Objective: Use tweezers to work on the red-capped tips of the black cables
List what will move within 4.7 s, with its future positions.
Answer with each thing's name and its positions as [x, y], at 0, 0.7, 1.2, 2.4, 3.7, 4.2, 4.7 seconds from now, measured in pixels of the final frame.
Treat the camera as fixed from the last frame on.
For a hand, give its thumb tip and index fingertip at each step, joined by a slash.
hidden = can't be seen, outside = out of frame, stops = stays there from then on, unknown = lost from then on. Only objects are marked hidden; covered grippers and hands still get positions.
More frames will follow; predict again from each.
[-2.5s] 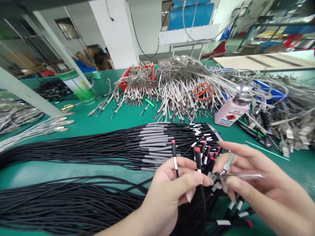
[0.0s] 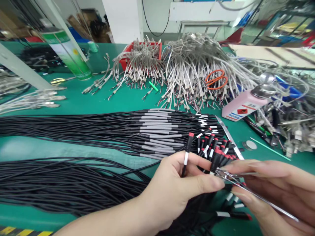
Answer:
metal clipper-style tweezers: [244, 186] [268, 177] [248, 178] [264, 180] [275, 146] hidden hidden
black cable with red-capped tip: [188, 151] [195, 149] [215, 160] [220, 160] [216, 156] hidden hidden
bundle of long black cables: [98, 187] [98, 187] [98, 187] [98, 187] [98, 187] [98, 187] [47, 233]
left hand: [236, 190]/[211, 170] [205, 160]/[212, 162] [231, 183]/[214, 163] [224, 173]/[221, 164] [219, 173]/[220, 160] [199, 168]/[195, 163] outside/[151, 186]
right hand: [228, 195]/[246, 172] [246, 177]/[264, 157] [240, 181]/[253, 160] [245, 184]/[274, 167] [252, 147]/[262, 127] unknown

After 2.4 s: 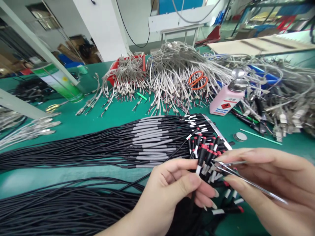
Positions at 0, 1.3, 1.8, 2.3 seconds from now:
metal clipper-style tweezers: [239, 175] [248, 139] hidden hidden
bundle of long black cables: [96, 210] [96, 210] [96, 210] outside
left hand: [203, 174]/[203, 165] [202, 174]/[203, 161] [184, 173]/[183, 167] outside/[150, 197]
right hand: [227, 181]/[242, 161] [228, 143]/[236, 123] unknown

